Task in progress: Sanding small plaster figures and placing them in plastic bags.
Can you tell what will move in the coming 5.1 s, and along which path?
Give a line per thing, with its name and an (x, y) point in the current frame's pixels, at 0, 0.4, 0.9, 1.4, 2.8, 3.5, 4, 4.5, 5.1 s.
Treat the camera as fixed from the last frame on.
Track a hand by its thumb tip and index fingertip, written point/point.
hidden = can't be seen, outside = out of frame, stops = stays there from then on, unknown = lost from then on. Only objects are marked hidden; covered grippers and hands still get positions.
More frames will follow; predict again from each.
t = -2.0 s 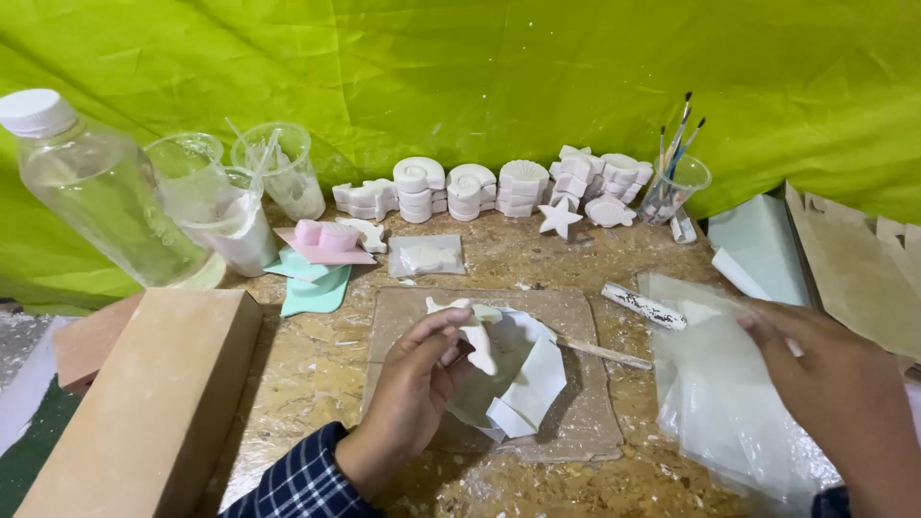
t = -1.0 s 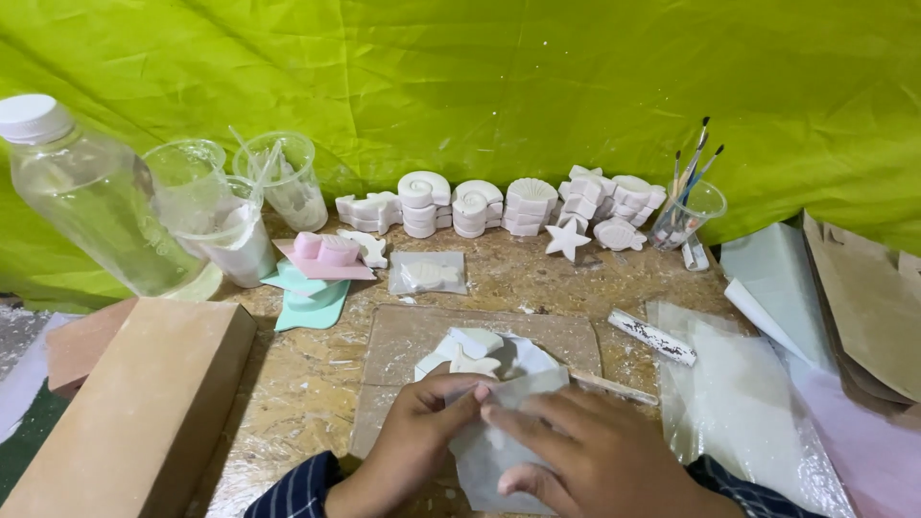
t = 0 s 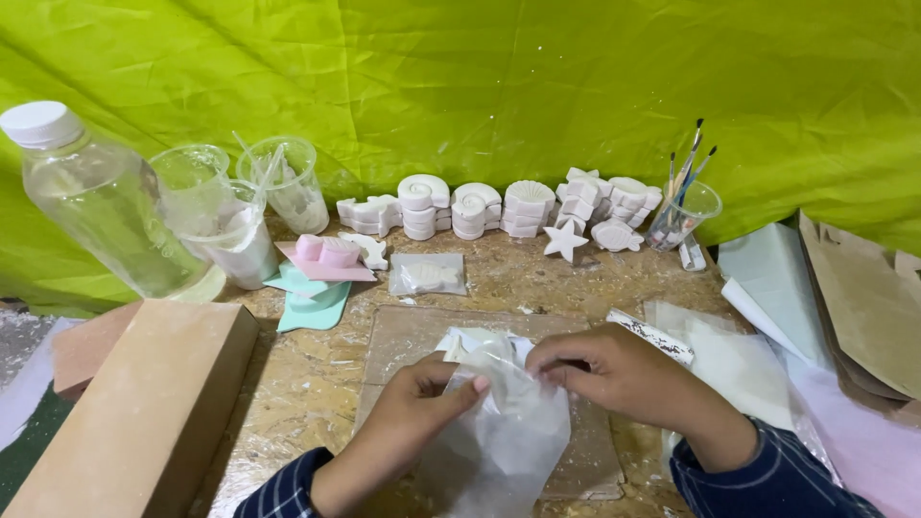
white plaster dolphin figure: (497, 391) (492, 393) (504, 380) (566, 283) (587, 290) (573, 351) (558, 362) (541, 366) (521, 379)
small clear plastic bag: (501, 432) (527, 452) (524, 459) (490, 436) (483, 464) (496, 483) (490, 484) (484, 482) (483, 479)
left hand: (486, 381)/(491, 398) (510, 420)/(512, 424) (509, 418)/(516, 427) (483, 394)/(466, 349) (477, 389)/(486, 358) (496, 404)/(502, 393) (495, 418)/(503, 402) (493, 408)/(493, 377) (483, 389)/(488, 387)
right hand: (545, 377)/(528, 384) (538, 338)/(516, 307) (520, 395)/(490, 362) (585, 282)/(591, 234) (598, 297)/(585, 284) (563, 387)/(572, 317) (545, 392)/(572, 329) (530, 404)/(543, 341) (520, 412)/(514, 342)

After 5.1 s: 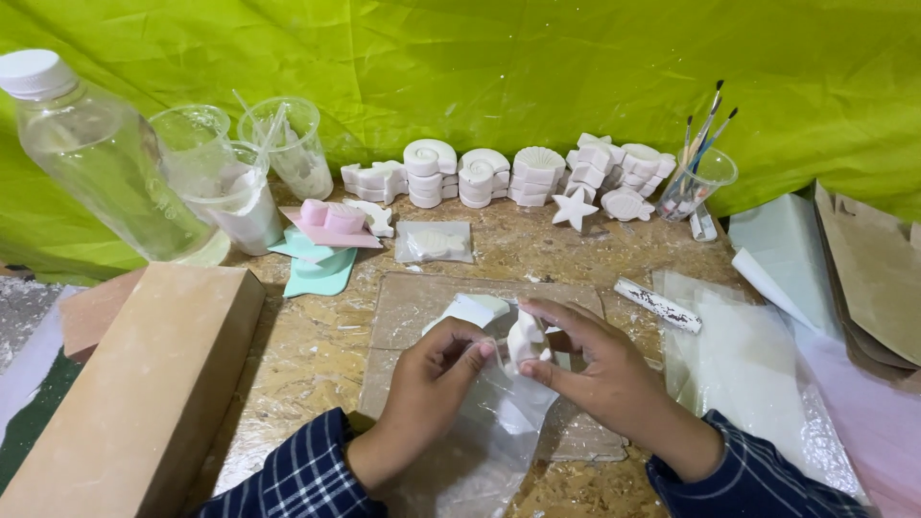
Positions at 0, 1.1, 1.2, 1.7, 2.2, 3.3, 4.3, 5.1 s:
white plaster dolphin figure: (527, 342) (507, 351) (507, 351) (523, 385) (515, 354) (514, 427) (505, 377) (497, 331)
small clear plastic bag: (489, 439) (501, 435) (501, 434) (546, 438) (538, 434) (498, 444) (503, 356) (473, 311)
left hand: (489, 352)/(494, 350) (500, 357)/(478, 283) (490, 355)/(477, 297) (496, 363)/(502, 315) (495, 353)/(491, 298) (486, 337)/(496, 351) (470, 314)/(478, 306) (453, 299)/(455, 296)
right hand: (526, 374)/(520, 306) (524, 367)/(505, 331) (532, 353)/(512, 317) (544, 337)/(538, 335) (517, 376)/(506, 306) (527, 355)/(513, 346) (525, 373)/(516, 341) (541, 335)/(526, 286)

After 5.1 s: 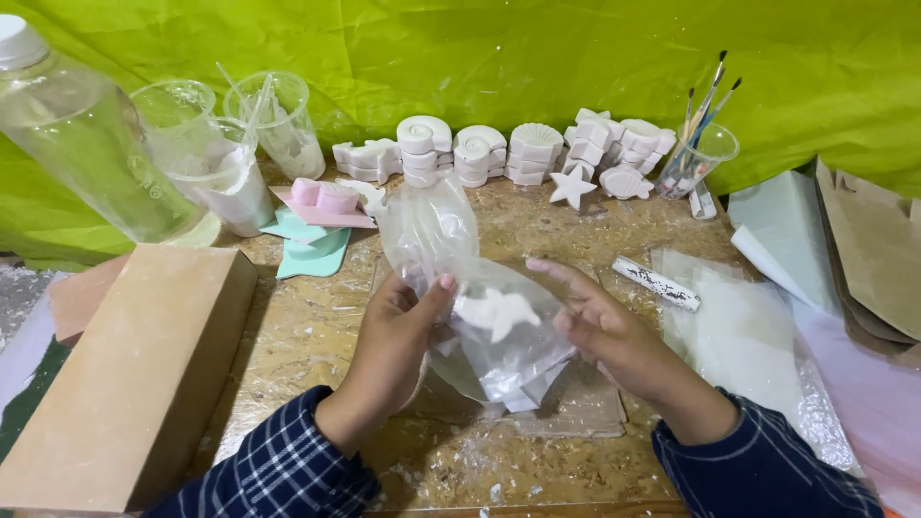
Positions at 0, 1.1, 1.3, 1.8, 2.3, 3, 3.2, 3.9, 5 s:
white plaster dolphin figure: (497, 311) (527, 298) (520, 301) (524, 297) (530, 291) (529, 318) (534, 311) (536, 310) (528, 301)
small clear plastic bag: (472, 291) (489, 298) (490, 307) (488, 305) (494, 298) (500, 302) (482, 268) (481, 267) (474, 292)
left hand: (451, 278)/(453, 276) (490, 328)/(499, 327) (497, 341)/(501, 345) (488, 334)/(508, 322) (495, 337)/(485, 302) (469, 320)/(470, 306) (477, 323)/(467, 336) (491, 318)/(492, 300) (517, 326)/(503, 326)
right hand: (541, 313)/(525, 265) (540, 323)/(532, 330) (544, 328)/(535, 342) (514, 341)/(509, 342) (531, 323)/(526, 326) (524, 339)/(511, 341) (523, 335)/(507, 334) (521, 343)/(515, 325) (539, 321)/(533, 337)

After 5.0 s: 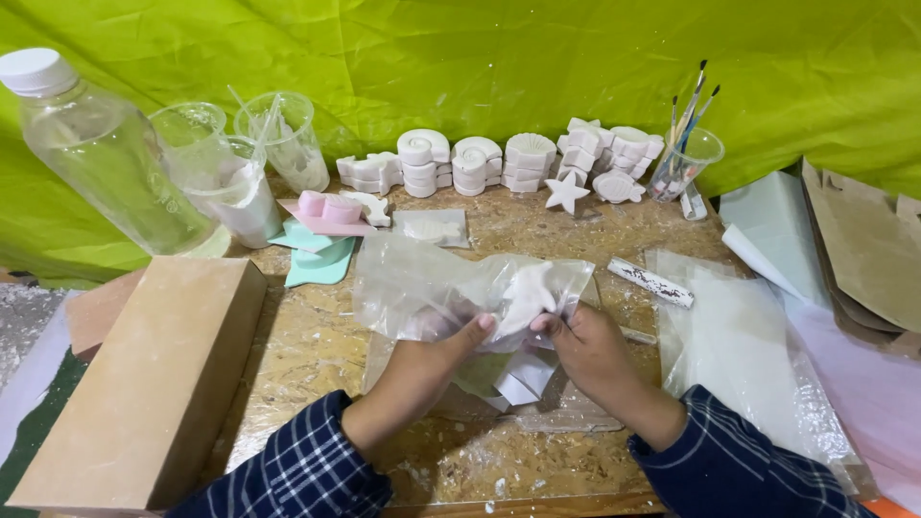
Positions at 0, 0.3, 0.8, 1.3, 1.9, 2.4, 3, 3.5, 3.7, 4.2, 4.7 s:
white plaster dolphin figure: (524, 299) (513, 291) (520, 292) (520, 287) (479, 345) (496, 330) (514, 314) (512, 360) (513, 362) (520, 348) (522, 323)
small clear plastic bag: (472, 292) (466, 292) (474, 297) (468, 292) (510, 265) (557, 271) (555, 267) (528, 319) (524, 322) (544, 274) (538, 251)
left hand: (513, 321)/(501, 324) (488, 319)/(495, 319) (494, 329)/(500, 327) (481, 322)/(486, 338) (477, 294)/(481, 298) (516, 255)/(503, 212) (474, 281)/(486, 281) (494, 296)/(499, 302) (502, 298)/(509, 305) (481, 283)/(486, 289) (523, 349)/(506, 278)
right hand: (535, 319)/(530, 335) (521, 324)/(519, 333) (519, 329)/(519, 356) (519, 334)/(505, 366) (502, 369)/(477, 355) (524, 341)/(547, 339) (533, 328)/(541, 325) (529, 351)/(564, 380) (519, 351)/(548, 361) (569, 279)/(550, 297) (579, 263)/(554, 272)

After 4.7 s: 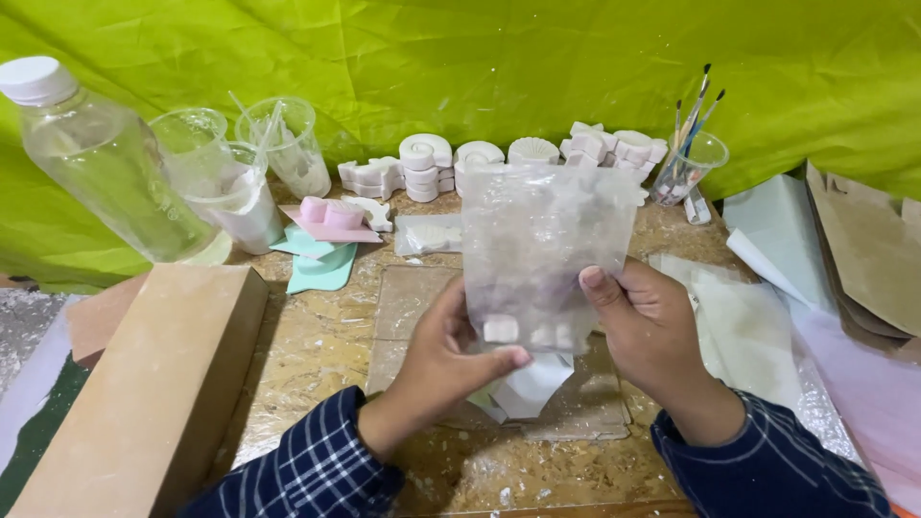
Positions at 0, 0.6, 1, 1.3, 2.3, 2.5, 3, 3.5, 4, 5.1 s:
white plaster dolphin figure: (527, 332) (494, 305) (508, 330) (521, 344) (502, 318) (528, 335) (532, 331) hidden hidden hidden
small clear plastic bag: (543, 259) (523, 235) (575, 270) (579, 307) (575, 243) (540, 289) (554, 277) (537, 293) (526, 323) (515, 334)
left hand: (527, 359)/(510, 286) (502, 321)/(498, 300) (530, 356)/(526, 315) (540, 381)/(545, 324) (513, 321)/(500, 284) (488, 301)/(493, 300) (495, 305)/(499, 303) (490, 319)/(496, 312) (489, 324)/(490, 312) (475, 290)/(490, 287)
right hand: (585, 272)/(559, 280) (546, 333)/(520, 323) (722, 220)/(693, 207) (572, 357)/(557, 288) (568, 299)/(563, 297) (573, 312)/(573, 302) (597, 315)/(598, 284) (588, 317)/(585, 286) (583, 320)/(571, 305) (569, 321)/(573, 310)

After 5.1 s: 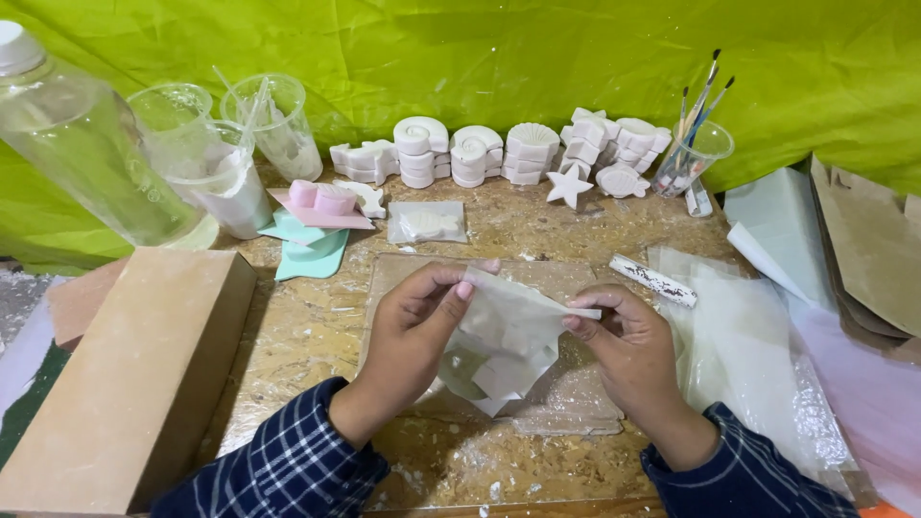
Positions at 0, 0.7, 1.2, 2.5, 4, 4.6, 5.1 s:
white plaster dolphin figure: hidden hidden hidden (499, 324) (508, 345) (532, 326) (519, 207)
small clear plastic bag: (511, 328) (520, 321) (527, 321) (509, 306) (502, 349) (531, 321) (517, 205)
left hand: (470, 283)/(486, 280) (482, 312)/(486, 289) (490, 314)/(498, 293) (464, 291)/(452, 228) (485, 324)/(489, 317) (507, 343)/(500, 302) (410, 241)/(397, 214)
right hand: (567, 315)/(571, 304) (575, 328)/(568, 285) (557, 335)/(557, 290) (543, 319)/(533, 298) (537, 322)/(524, 336) (576, 300)/(569, 291) (537, 230)/(577, 189)

